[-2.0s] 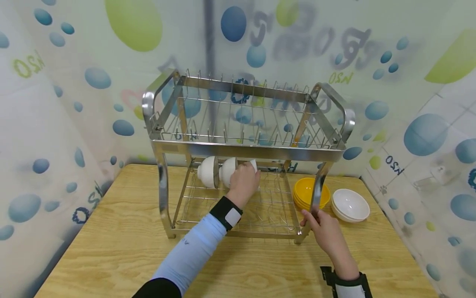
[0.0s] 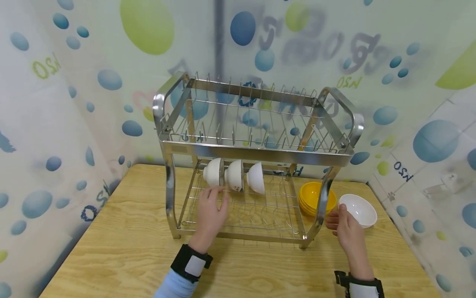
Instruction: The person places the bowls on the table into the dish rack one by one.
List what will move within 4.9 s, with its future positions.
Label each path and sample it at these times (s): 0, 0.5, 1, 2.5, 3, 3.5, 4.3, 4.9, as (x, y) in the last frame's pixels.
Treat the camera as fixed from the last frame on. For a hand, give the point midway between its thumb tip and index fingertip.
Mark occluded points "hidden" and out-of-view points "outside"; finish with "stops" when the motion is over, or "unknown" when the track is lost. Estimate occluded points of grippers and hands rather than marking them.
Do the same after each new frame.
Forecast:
left hand: (222, 193) (209, 190) (202, 189) (198, 189) (198, 189) (200, 189) (208, 190) (216, 190)
right hand: (332, 211) (348, 213) (366, 217) unknown

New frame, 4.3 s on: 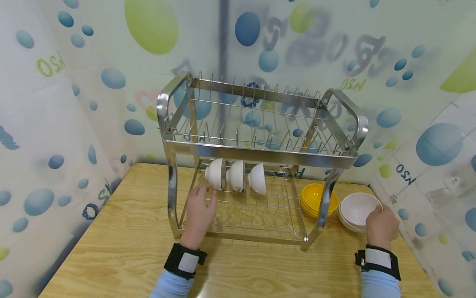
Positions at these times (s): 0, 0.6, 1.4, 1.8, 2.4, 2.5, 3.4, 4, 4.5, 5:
white bowl: (361, 210) (368, 211) (359, 222) (353, 225) (320, 226) (313, 226) (277, 218) (263, 212) (259, 211) (258, 214)
left hand: (210, 190) (218, 190) (223, 192) (225, 193) (229, 193) (230, 193) (235, 193) (240, 193) (242, 194) (244, 197)
right hand: (380, 208) (389, 207) (379, 212) (371, 214) (332, 208) (326, 208) (286, 202) (272, 196) (268, 194) (267, 197)

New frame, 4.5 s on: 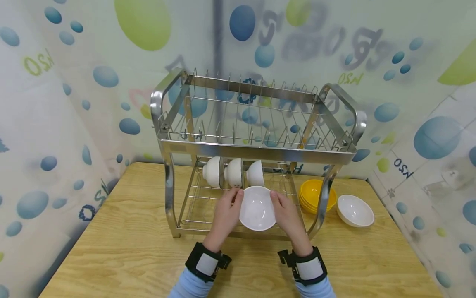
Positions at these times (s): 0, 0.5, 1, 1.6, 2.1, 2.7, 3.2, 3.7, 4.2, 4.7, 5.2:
white bowl: (257, 209) (256, 212) (257, 213) (257, 210) (254, 207) (252, 205) (250, 205) (250, 203) (257, 188) (271, 177) (278, 172)
left hand: (240, 192) (242, 195) (245, 199) (242, 198) (240, 196) (236, 195) (235, 195) (233, 194) (242, 178) (264, 165) (283, 158)
right hand: (266, 192) (265, 195) (265, 196) (274, 202) (290, 208) (316, 217) (311, 220) (305, 227) stops

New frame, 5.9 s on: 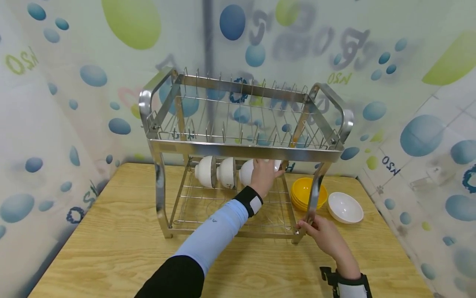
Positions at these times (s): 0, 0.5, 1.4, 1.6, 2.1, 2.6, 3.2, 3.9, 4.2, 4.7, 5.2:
white bowl: (274, 167) (274, 168) (273, 171) (273, 171) (273, 171) (272, 171) (270, 174) stops
left hand: (275, 162) (274, 167) (271, 170) (271, 171) (270, 169) (270, 172) (268, 178) (245, 192) (234, 196) (224, 199) (213, 199)
right hand: (295, 223) (295, 224) (295, 224) (295, 224) (295, 224) (295, 224) (296, 217) (314, 206) (320, 207) (336, 211) (346, 213)

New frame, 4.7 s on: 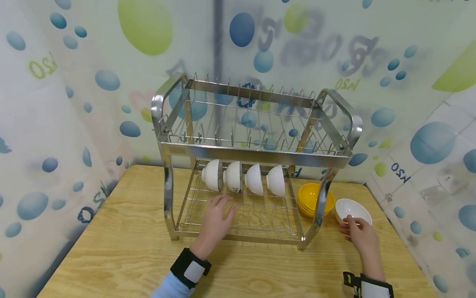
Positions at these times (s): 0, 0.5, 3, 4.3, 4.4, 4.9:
white bowl: (353, 213) (352, 214) hidden (349, 216) (347, 218) (322, 220)
left hand: (230, 203) (219, 202) (202, 198) (222, 192) (223, 192) (228, 191)
right hand: (343, 217) (354, 220) unknown

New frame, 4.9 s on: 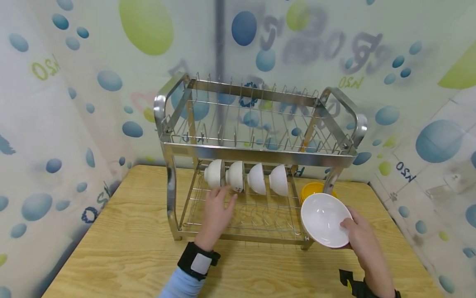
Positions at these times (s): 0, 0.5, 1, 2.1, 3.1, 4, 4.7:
white bowl: (326, 220) (314, 223) (291, 224) (265, 220) (257, 219) (256, 221) (250, 217)
left hand: (231, 191) (234, 192) (233, 192) (246, 196) (245, 200) (245, 201) (237, 199)
right hand: (339, 213) (326, 214) (302, 216) (274, 210) (266, 208) (264, 208) (292, 207)

